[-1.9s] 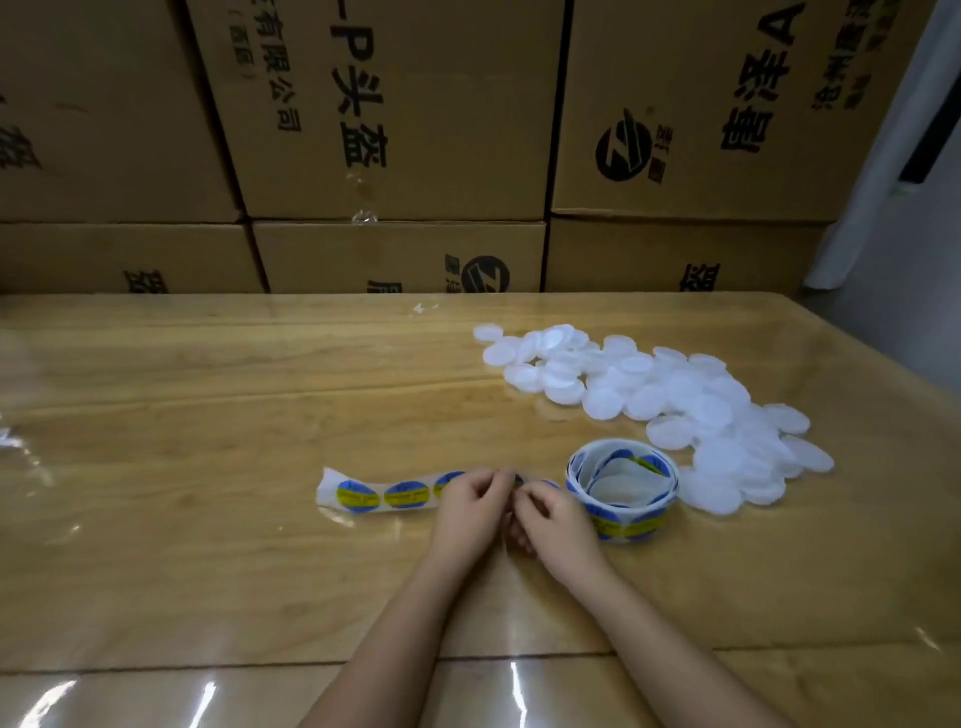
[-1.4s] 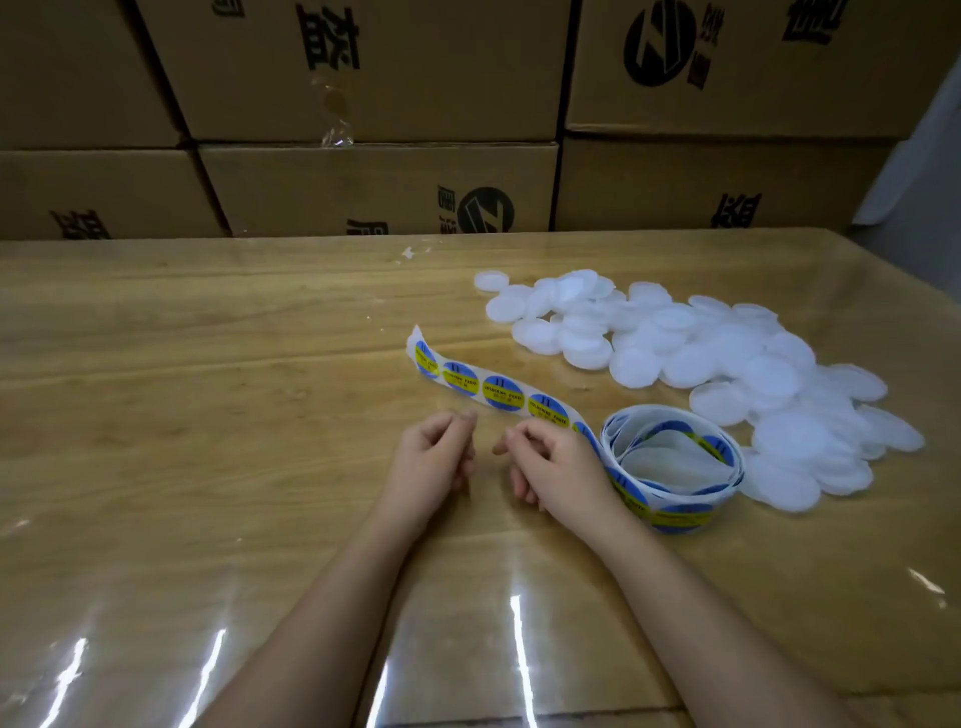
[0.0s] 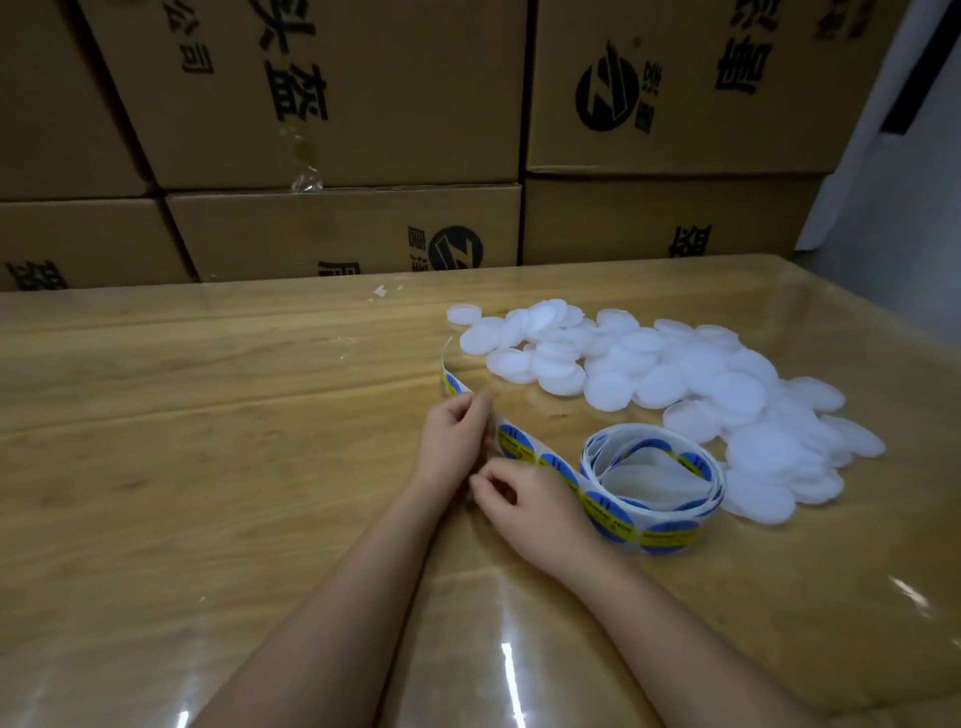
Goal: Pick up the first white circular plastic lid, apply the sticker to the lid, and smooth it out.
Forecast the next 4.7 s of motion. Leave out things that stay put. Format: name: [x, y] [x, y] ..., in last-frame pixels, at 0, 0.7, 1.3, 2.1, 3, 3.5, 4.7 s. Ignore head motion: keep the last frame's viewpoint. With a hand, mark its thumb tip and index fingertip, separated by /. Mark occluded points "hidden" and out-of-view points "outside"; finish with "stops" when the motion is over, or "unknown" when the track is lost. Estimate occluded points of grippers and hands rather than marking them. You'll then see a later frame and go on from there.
white circular plastic lid: [464, 314] [464, 314] [417, 357] [396, 401] [360, 385] [382, 430] [408, 449]
roll of blue and yellow stickers: [652, 485] [679, 478] [664, 483] [657, 479] stops
round blue and yellow sticker: [452, 386] [483, 344] [474, 354] [472, 375] [405, 429] [411, 407] [441, 419]
round blue and yellow sticker: [474, 382] [501, 368] [487, 380] [495, 400] [457, 435] [454, 410] [459, 393]
left hand: [486, 394]/[482, 429] [373, 399]/[375, 435] [371, 393]/[381, 419] [383, 410]/[385, 414] [346, 387]/[380, 396] [382, 398]/[397, 418] [416, 424]/[419, 439]
right hand: [469, 477]/[485, 505] [443, 362]/[452, 336] [417, 364]/[414, 351] [488, 444]/[474, 407] [507, 422]/[491, 421] [491, 416]/[485, 382] [464, 414]/[454, 418]

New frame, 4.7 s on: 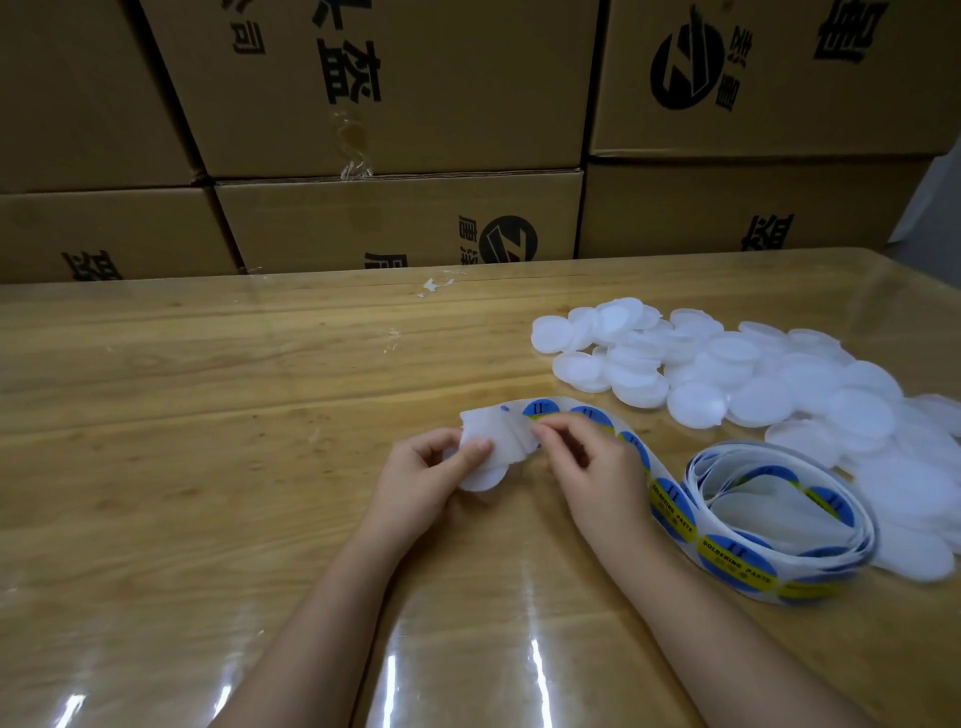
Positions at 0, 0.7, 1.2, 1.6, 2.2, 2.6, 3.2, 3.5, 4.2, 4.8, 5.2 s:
white circular plastic lid: [479, 468] [400, 390] [503, 434] [512, 438] [511, 439] [509, 437] [509, 437] [506, 442] [500, 450] [501, 461] [499, 485]
round blue and yellow sticker: [514, 434] [529, 418] [525, 428] [518, 438] [516, 439] [512, 440] [512, 438] [508, 442] [500, 450] [501, 461] [500, 484]
round blue and yellow sticker: [541, 408] [553, 398] [562, 390] stops
left hand: [487, 440]/[492, 457] [393, 406]/[385, 363] [491, 444]/[495, 426] [499, 449]/[502, 431] [499, 448]/[501, 432] [494, 446]/[498, 433] [497, 447]/[500, 430] [485, 438]/[495, 426] [490, 442]/[499, 413] [490, 434]/[512, 426] [496, 443]/[504, 464]
right hand: [541, 430]/[531, 435] [557, 414]/[548, 404] [543, 422]/[546, 408] [532, 429]/[536, 416] [526, 432]/[530, 417] [528, 435]/[526, 419] [521, 429]/[537, 426] [518, 437]/[516, 401] [507, 461]/[503, 420] [510, 451]/[514, 444] [479, 499]/[508, 455]

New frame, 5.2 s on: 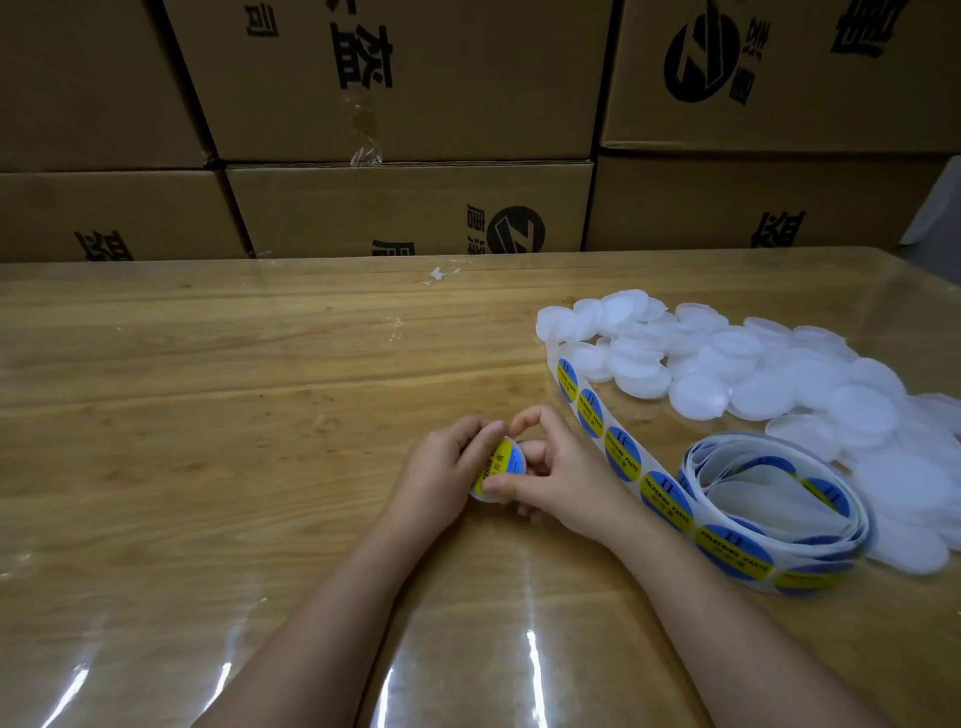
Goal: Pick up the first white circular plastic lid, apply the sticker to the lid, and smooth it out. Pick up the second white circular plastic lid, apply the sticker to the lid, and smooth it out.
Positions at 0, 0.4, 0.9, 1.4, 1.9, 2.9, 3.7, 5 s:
white circular plastic lid: [499, 468] [503, 461] [501, 429] [506, 435] [507, 445] [506, 434] [433, 418] [383, 380]
round blue and yellow sticker: [500, 467] [503, 464] [501, 429] [506, 435] [506, 443] [506, 434] [436, 417] [383, 378]
round blue and yellow sticker: [566, 378] [566, 378] [566, 378] [566, 378] [566, 378] [566, 378] [566, 378] [576, 411]
left hand: [497, 427]/[505, 448] [507, 434]/[518, 419] [476, 417]/[487, 405] [477, 416]/[499, 413] [525, 448]/[522, 419] [491, 424]/[497, 410] [453, 436]/[440, 435] [450, 420]/[437, 385]
right hand: [479, 481]/[509, 438] [509, 433]/[519, 431] [507, 443]/[509, 388] [516, 433]/[502, 408] [517, 426]/[516, 428] [527, 417]/[523, 418] [537, 424]/[517, 424] [564, 426]/[568, 377]

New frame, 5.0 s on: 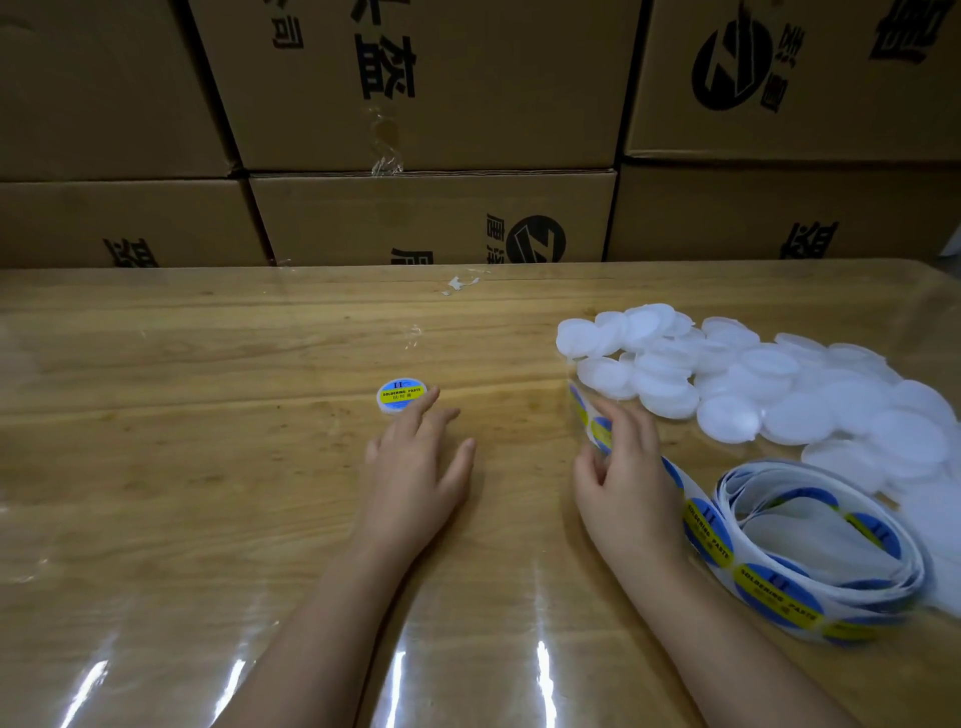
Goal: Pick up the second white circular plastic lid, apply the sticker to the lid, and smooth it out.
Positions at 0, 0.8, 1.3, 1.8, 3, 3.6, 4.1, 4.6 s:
white circular plastic lid: [602, 374] [602, 374] hidden hidden [481, 443] [478, 442] [496, 470] [493, 469]
round blue and yellow sticker: [601, 432] [521, 428] [574, 445] [536, 441] [567, 557] [518, 459] [553, 482] [537, 478]
left hand: [469, 438]/[455, 401] [474, 430]/[467, 428] [504, 448]/[492, 424] [479, 448]/[480, 406] [493, 446]/[482, 398] [501, 452]/[504, 452] [519, 482]/[521, 484] [510, 479]/[518, 483]
right hand: [587, 447]/[592, 395] [503, 518]/[478, 499] unknown

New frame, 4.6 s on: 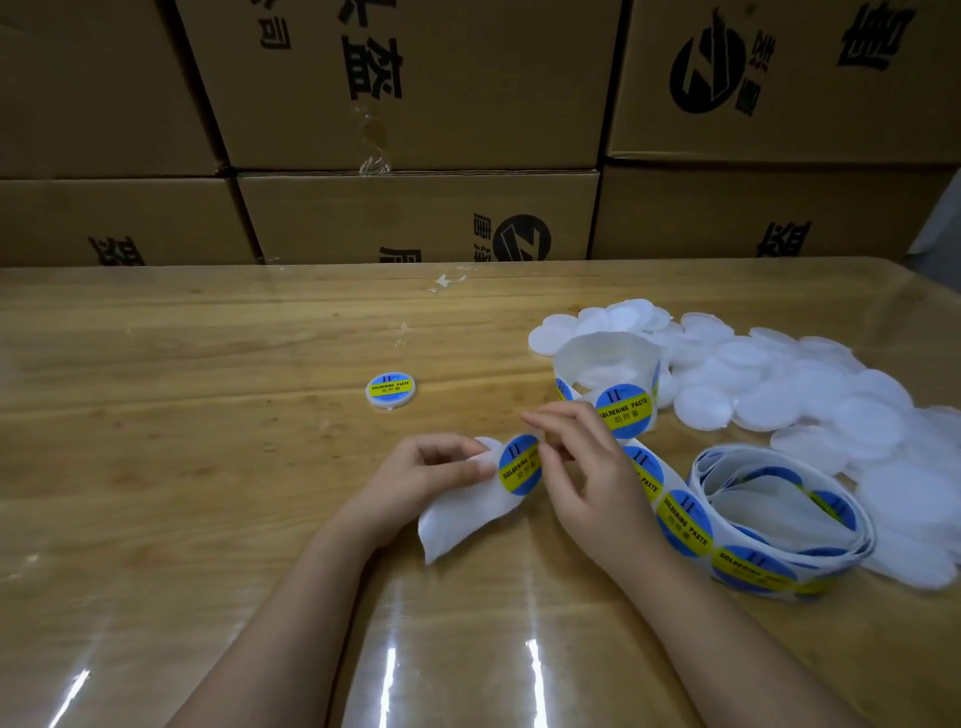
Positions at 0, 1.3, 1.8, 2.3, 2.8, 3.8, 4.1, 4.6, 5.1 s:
white circular plastic lid: [478, 455] [461, 446] [497, 422] [517, 436] [522, 439] stops
round blue and yellow sticker: [520, 464] [551, 408] [564, 383] [534, 428] [528, 435] [525, 441] [529, 443] [518, 438] [524, 435]
left hand: [494, 465]/[501, 469] [492, 456]/[492, 445] [483, 430]/[473, 379] [503, 449]/[509, 411] [508, 454]/[513, 413] [509, 450]/[515, 415] [513, 453]/[520, 417] [500, 444]/[514, 409] [495, 444]/[516, 433]
right hand: [545, 442]/[523, 413] [582, 408]/[573, 408] [594, 397]/[579, 388] [553, 426]/[559, 407] [543, 433]/[551, 419] [538, 436]/[548, 421] [539, 435]/[551, 422] [536, 432]/[548, 429] [509, 460]/[525, 403]

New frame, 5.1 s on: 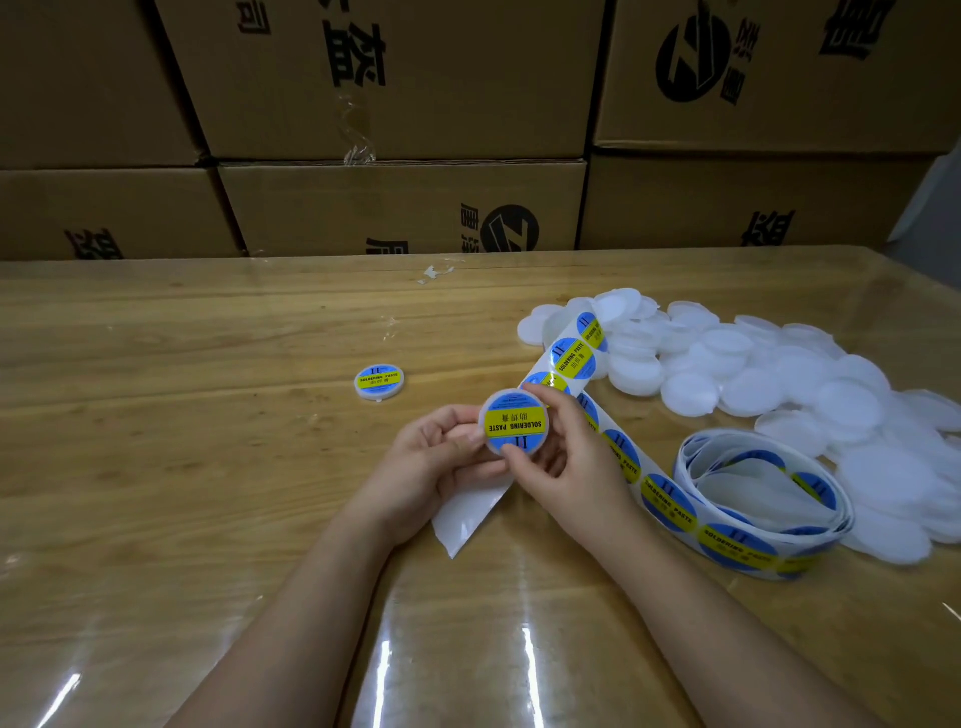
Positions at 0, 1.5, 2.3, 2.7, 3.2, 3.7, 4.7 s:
white circular plastic lid: [514, 423] [509, 437] [505, 431] [500, 452] [497, 457] [496, 459] [521, 456]
round blue and yellow sticker: [514, 423] [509, 437] [505, 431] [500, 452] [497, 457] [498, 459] [521, 456]
left hand: [485, 433]/[506, 422] [476, 420]/[494, 435] [476, 410]/[500, 427] [489, 415]/[505, 432] [506, 429]/[519, 433] [491, 419]/[502, 450] [534, 455]/[532, 422]
right hand: [499, 449]/[514, 392] [519, 430]/[506, 398] [520, 435]/[508, 398] [522, 429]/[529, 438] [503, 442]/[517, 438] [498, 455]/[514, 440] [528, 413]/[536, 437]

